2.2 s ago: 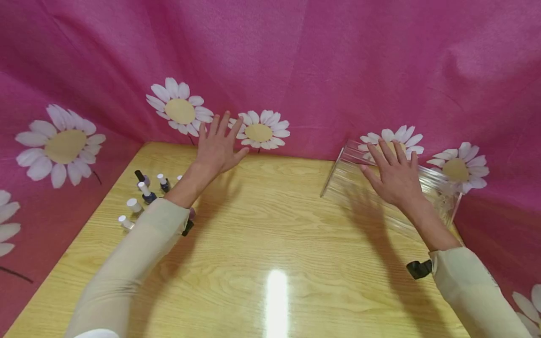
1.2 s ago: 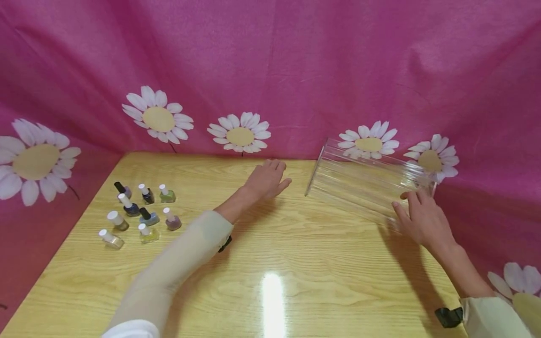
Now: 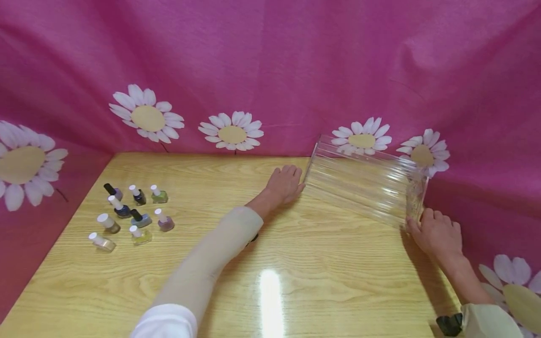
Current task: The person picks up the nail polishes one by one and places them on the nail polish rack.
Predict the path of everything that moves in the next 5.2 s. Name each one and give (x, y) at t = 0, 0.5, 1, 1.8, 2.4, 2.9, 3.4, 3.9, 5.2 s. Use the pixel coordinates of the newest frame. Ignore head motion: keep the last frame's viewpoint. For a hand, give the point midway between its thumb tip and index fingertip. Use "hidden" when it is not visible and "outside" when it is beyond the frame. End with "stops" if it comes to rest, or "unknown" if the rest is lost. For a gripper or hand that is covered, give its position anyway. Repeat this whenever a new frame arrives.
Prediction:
clear acrylic nail polish rack: (363, 181) (363, 181) (363, 181) (366, 180) (363, 180) (356, 176) (343, 172) (334, 171) (300, 169)
left hand: (303, 179) (307, 180) (307, 177) (308, 175) (305, 175) (297, 176) (286, 175) (276, 177) (245, 182)
right hand: (414, 220) (414, 222) (413, 220) (414, 218) (413, 217) (406, 213) (395, 207) (387, 205) (355, 195)

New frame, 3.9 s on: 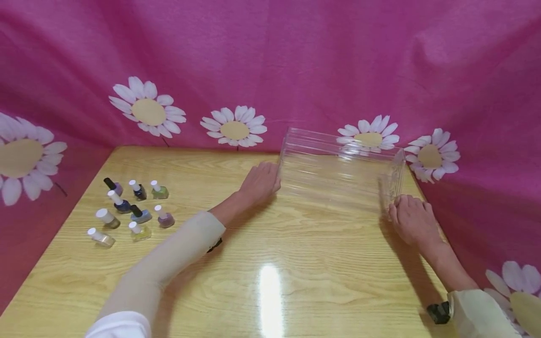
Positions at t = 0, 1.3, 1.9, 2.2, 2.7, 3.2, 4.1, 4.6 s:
clear acrylic nail polish rack: (339, 170) (304, 167) (288, 168) (280, 168) (275, 170) stops
left hand: (279, 175) (247, 179) (232, 181) (226, 183) (221, 184) (221, 185) (181, 186) (142, 222)
right hand: (392, 206) (360, 195) (344, 192) (336, 193) (330, 194) (329, 197) stops

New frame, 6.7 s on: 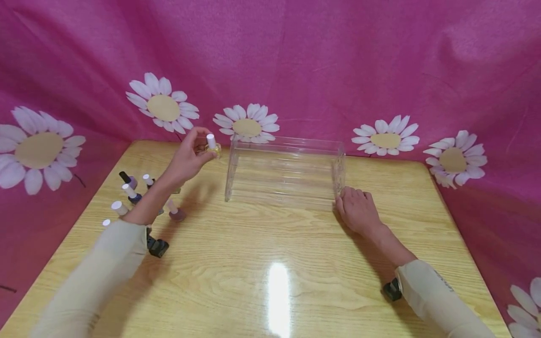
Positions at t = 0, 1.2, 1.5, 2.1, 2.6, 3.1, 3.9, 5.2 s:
yellow nail polish with white cap: (213, 146) (254, 133) (254, 137) stops
mauve nail polish with white cap: (176, 211) (176, 211) (176, 211) (176, 211) (176, 211) (176, 211) (175, 211) (205, 181)
left hand: (220, 146) (257, 133) (257, 137) (254, 136) (233, 140) (201, 162) (186, 205) (211, 178)

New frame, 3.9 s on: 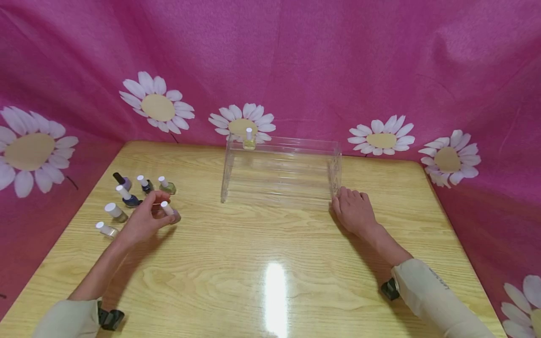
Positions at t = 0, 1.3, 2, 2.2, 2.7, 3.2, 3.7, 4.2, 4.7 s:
mauve nail polish with white cap: (171, 212) (201, 182) (250, 142) (262, 137) (280, 133) (284, 130) (284, 136) stops
left hand: (181, 206) (207, 179) (256, 142) (267, 138) (284, 134) stops

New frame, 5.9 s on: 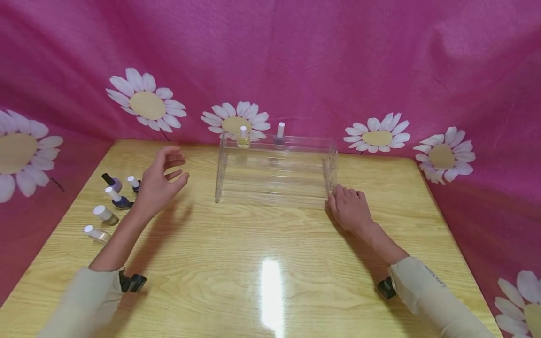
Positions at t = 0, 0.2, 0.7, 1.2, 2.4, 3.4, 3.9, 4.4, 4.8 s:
light blue nail polish with black cap: (139, 211) (139, 211) (139, 211) (139, 211) (139, 211) (182, 179) (215, 168) (255, 154) (287, 144)
left hand: (192, 163) (171, 175) (144, 197) (149, 200) (147, 204) (190, 177) (221, 166) (259, 153) (290, 144)

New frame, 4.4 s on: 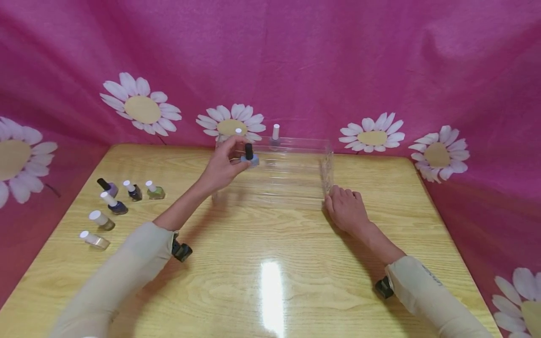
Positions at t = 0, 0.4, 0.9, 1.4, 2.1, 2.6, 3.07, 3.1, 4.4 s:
light blue nail polish with black cap: (249, 156) (281, 145) (309, 140) (313, 138) (318, 144) stops
left hand: (254, 155) (285, 146) (312, 140) (316, 138) (320, 142) (308, 143) (274, 155) (270, 155) (96, 224)

